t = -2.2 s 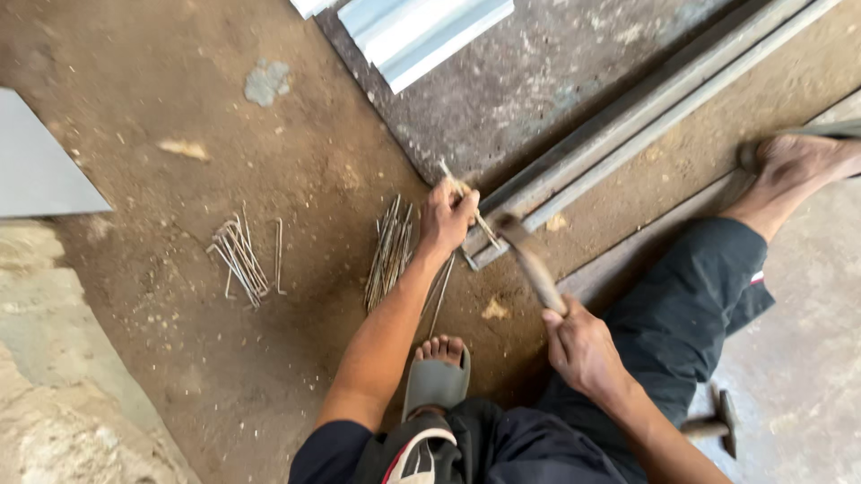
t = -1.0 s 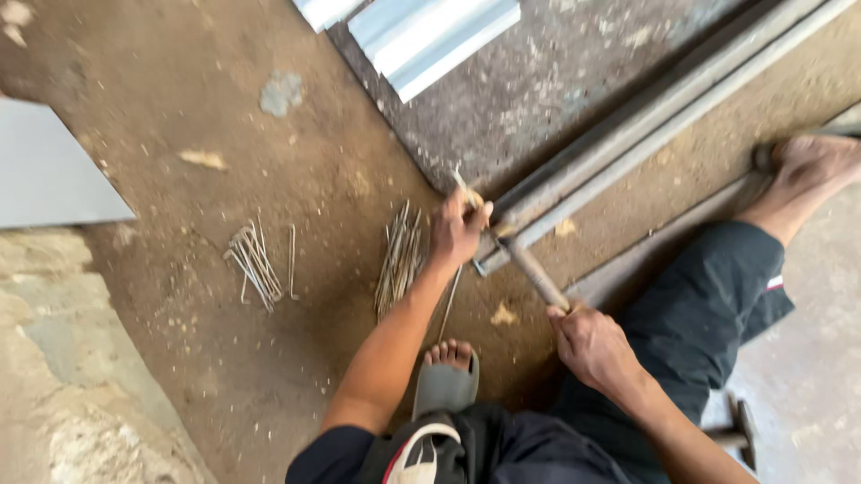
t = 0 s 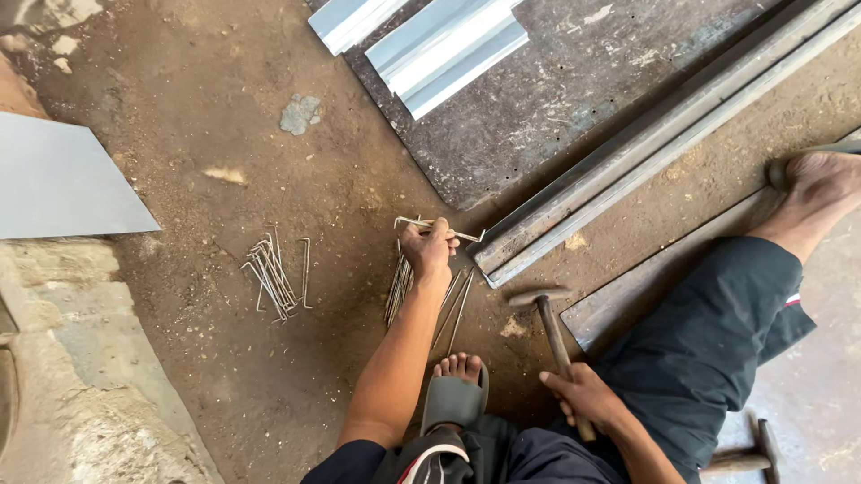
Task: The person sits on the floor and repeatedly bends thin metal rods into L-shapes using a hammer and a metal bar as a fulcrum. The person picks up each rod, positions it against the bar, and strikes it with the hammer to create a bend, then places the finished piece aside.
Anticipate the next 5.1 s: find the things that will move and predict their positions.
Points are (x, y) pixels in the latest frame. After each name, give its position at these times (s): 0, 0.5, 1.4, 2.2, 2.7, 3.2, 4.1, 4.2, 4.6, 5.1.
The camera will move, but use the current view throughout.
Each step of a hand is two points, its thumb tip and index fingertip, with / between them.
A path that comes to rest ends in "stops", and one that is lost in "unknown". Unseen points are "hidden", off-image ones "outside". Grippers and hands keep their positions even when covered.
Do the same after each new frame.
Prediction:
wooden-handled hammer: (557, 347) (570, 326) (547, 290) (560, 348) (562, 353) (557, 352) (550, 341) stops
small bunch of thin metal rods: (439, 229) (481, 226) (490, 221) (430, 235) (263, 270) hidden hidden hidden hidden hidden
small bunch of thin metal rods: hidden hidden hidden hidden hidden hidden (393, 266) (429, 264) (497, 292) (491, 294)
left hand: (443, 219)/(439, 224) (490, 220)/(483, 221) (507, 218)/(492, 219) (435, 223)/(433, 224) (291, 264)/(253, 252) (407, 290)/(400, 287) (395, 273)/(402, 273) (429, 266)/(437, 270) (495, 288)/(503, 287) (495, 292)/(496, 291)
right hand: (544, 374)/(563, 398) (573, 361)/(589, 381) (570, 335)/(587, 350) (553, 380)/(571, 402) (546, 375)/(578, 389) (540, 374)/(572, 388) (532, 344)/(543, 337) (497, 333)/(507, 342) (511, 326)/(508, 349) (518, 332)/(509, 351)

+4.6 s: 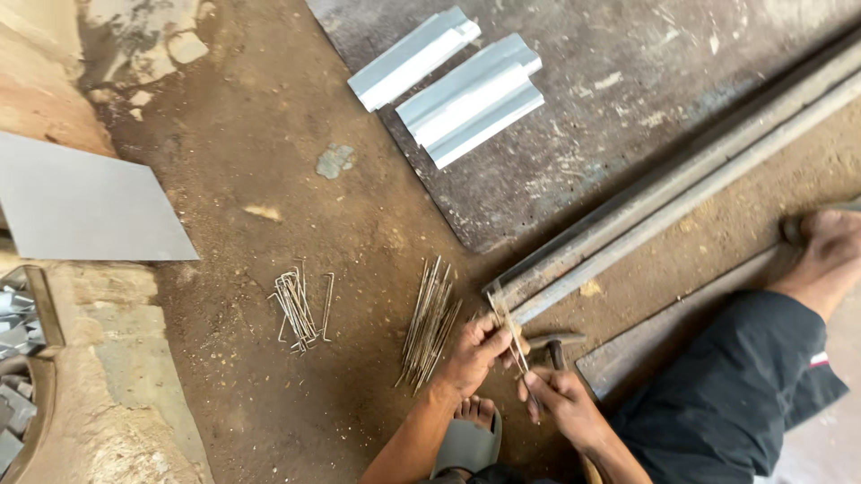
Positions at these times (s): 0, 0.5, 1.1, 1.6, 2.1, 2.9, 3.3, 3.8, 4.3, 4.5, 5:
wooden-handled hammer: (565, 382) (565, 382) (565, 382) (585, 347) (582, 350) (571, 333) (596, 346) (571, 326) (563, 334) (595, 377) (555, 401)
small bunch of thin metal rods: (513, 336) (507, 338) (495, 308) (505, 265) (508, 267) (506, 263) (507, 262) (508, 265) (504, 260) (473, 268) (499, 288)
left hand: (511, 332)/(519, 332) (511, 336)/(512, 335) (499, 298)/(499, 303) (513, 257)/(506, 258) (516, 256)/(508, 258) (516, 256)/(505, 259) (519, 257)/(507, 260) (523, 259)/(506, 259) (520, 261)/(504, 260) (481, 253)/(478, 262) (511, 279)/(506, 288)
right hand: (527, 373)/(523, 397) (534, 380)/(524, 400) (553, 401)/(568, 378) (591, 398)/(606, 422) (596, 386)/(602, 405) (587, 379)/(597, 395) (599, 375)/(609, 390) (587, 373)/(601, 390) (586, 376)/(602, 395) (607, 408)/(611, 455) (548, 319)/(544, 312)

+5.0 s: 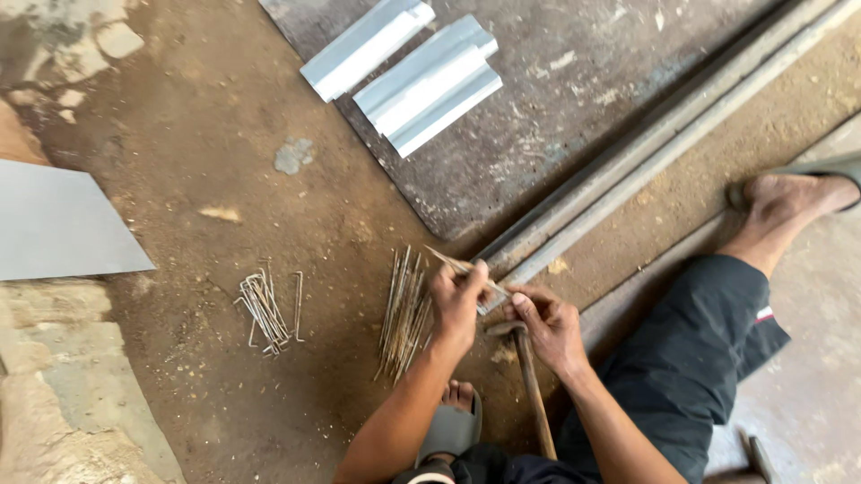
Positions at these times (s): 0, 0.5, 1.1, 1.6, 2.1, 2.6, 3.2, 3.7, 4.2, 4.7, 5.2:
wooden-handled hammer: (530, 380) (530, 380) (530, 380) (533, 381) (563, 322) (556, 320) (561, 319) (554, 307) (533, 311) (539, 314) (547, 376)
small bunch of thin metal rods: (471, 273) (501, 325) (486, 318) (452, 263) (480, 251) (484, 250) (483, 248) (482, 248) (478, 249) (480, 248) (418, 251)
left hand: (482, 264)/(478, 273) (501, 326)/(505, 325) (490, 306)/(485, 301) (464, 264)/(463, 263) (494, 251)/(490, 249) (497, 254)/(488, 252) (498, 250)/(483, 246) (496, 254)/(481, 251) (489, 255)/(479, 252) (494, 253)/(483, 252) (429, 237)/(430, 255)
right hand: (521, 299)/(516, 293) (540, 319)/(524, 327) (511, 371)/(504, 366) (526, 375)/(548, 364) (576, 357)/(586, 385) (571, 356)/(580, 363) (569, 352)/(570, 344) (569, 345)/(573, 354) (552, 359)/(563, 369) (557, 350)/(578, 369) (542, 406)/(566, 431)

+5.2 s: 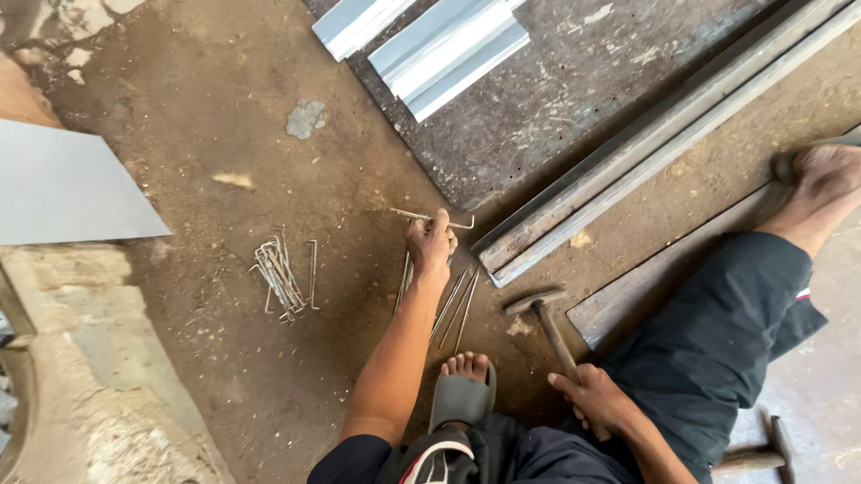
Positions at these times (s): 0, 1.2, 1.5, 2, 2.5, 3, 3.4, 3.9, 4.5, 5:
wooden-handled hammer: (560, 348) (558, 340) (554, 330) (554, 330) (554, 330) (560, 335) (582, 301) (577, 298) (605, 317) (566, 281)
small bunch of thin metal rods: hidden hidden (415, 264) (516, 288) (507, 301) (480, 223) (496, 221) stops
left hand: (445, 207)/(445, 225) (417, 280)/(410, 280) (416, 274)/(415, 274) (516, 292)/(521, 290) (503, 284)/(504, 283) (486, 218)/(486, 221) (507, 217)/(505, 216) (506, 215)/(503, 218) (505, 216)/(500, 218) (504, 214)/(497, 214)
right hand: (553, 376)/(576, 401) (547, 364)/(576, 373) (553, 349)/(578, 351) (539, 336)/(540, 357) (533, 364)/(547, 368) (553, 344)/(559, 362) (584, 346)/(596, 373) (596, 335)/(600, 348) (610, 335)/(607, 341) (577, 330)/(594, 353)

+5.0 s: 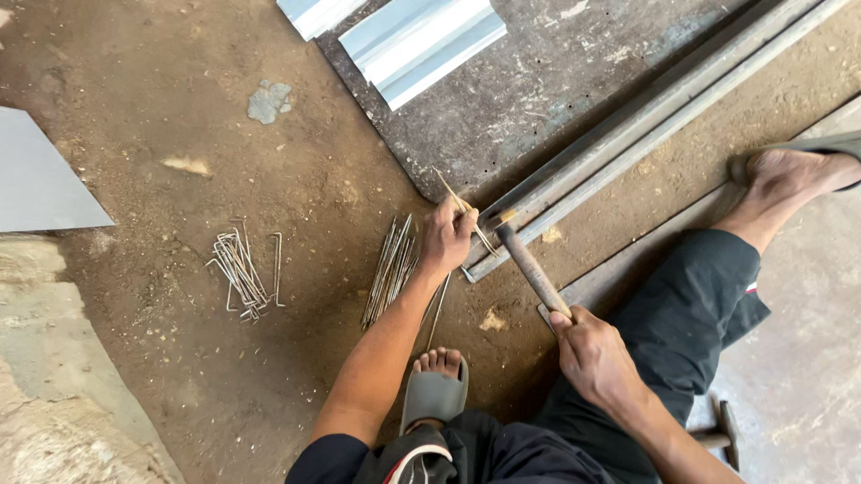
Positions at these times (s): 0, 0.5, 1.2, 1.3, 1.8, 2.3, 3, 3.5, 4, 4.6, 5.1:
wooden-handled hammer: (537, 278) (535, 287) (522, 288) (525, 292) (529, 283) (526, 340) (526, 340) (526, 340) (526, 340) (533, 349) (537, 290)
small bunch of thin metal rods: (465, 212) (463, 212) (459, 211) (458, 212) (457, 212) (415, 214) (496, 310) (495, 289) (486, 300) (457, 217) (471, 217)
left hand: (476, 209)/(469, 210) (475, 212)/(467, 213) (473, 216)/(465, 216) (473, 215)/(464, 215) (472, 218)/(463, 220) (424, 202)/(422, 213) (492, 317)/(491, 297) (497, 284)/(500, 279) (485, 283)/(486, 283) (459, 205)/(454, 211) (475, 203)/(468, 210)
right hand: (547, 327)/(562, 349) (549, 329)/(555, 329) (539, 337)/(557, 354) (544, 328)/(554, 338) (545, 329)/(554, 343) (512, 364)/(542, 363) (528, 309)/(521, 309) (510, 314)/(503, 324) (506, 356)/(503, 342) (524, 356)/(531, 381) (550, 330)/(563, 352)

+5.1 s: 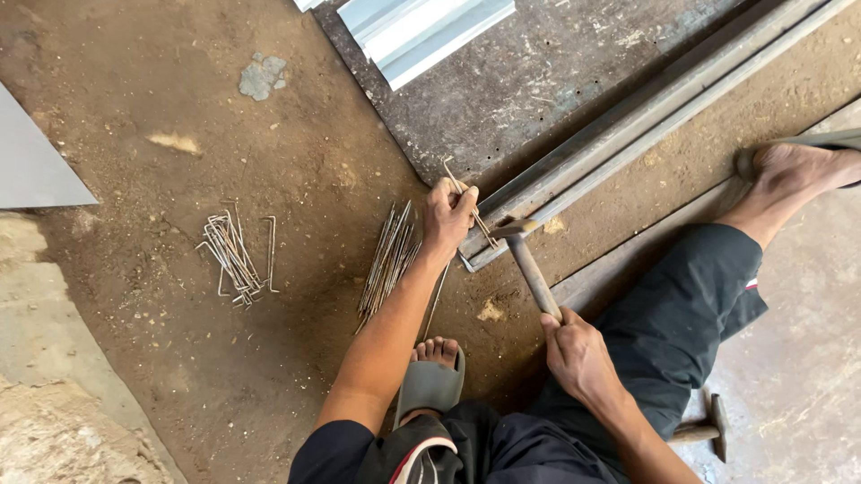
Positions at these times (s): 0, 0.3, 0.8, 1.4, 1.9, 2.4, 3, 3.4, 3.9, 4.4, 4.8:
wooden-handled hammer: (535, 280) (535, 275) (554, 289) (544, 277) (525, 276) (535, 289) (556, 306) (522, 330) (531, 341) stops
small bunch of thin metal rods: (470, 203) (469, 202) (470, 203) (470, 204) (466, 204) (466, 207) (427, 198) (417, 195) (469, 200) stops
left hand: (473, 189)/(467, 196) (473, 190)/(466, 197) (475, 191)/(468, 198) (476, 195)/(464, 201) (476, 192)/(464, 198) (474, 193)/(459, 198) (429, 186)/(426, 195) (417, 179)/(415, 189) (477, 191)/(468, 192) (485, 198)/(470, 198) (482, 204)/(469, 199)
right hand: (546, 319)/(558, 341) (546, 313)/(562, 337) (562, 315)/(562, 320) (549, 317)/(558, 334) (539, 324)/(551, 329) (540, 314)/(550, 324) (551, 335)/(553, 368) (505, 354)/(526, 374) (520, 296)/(529, 288) (496, 240)/(501, 255) (495, 243)/(503, 267)

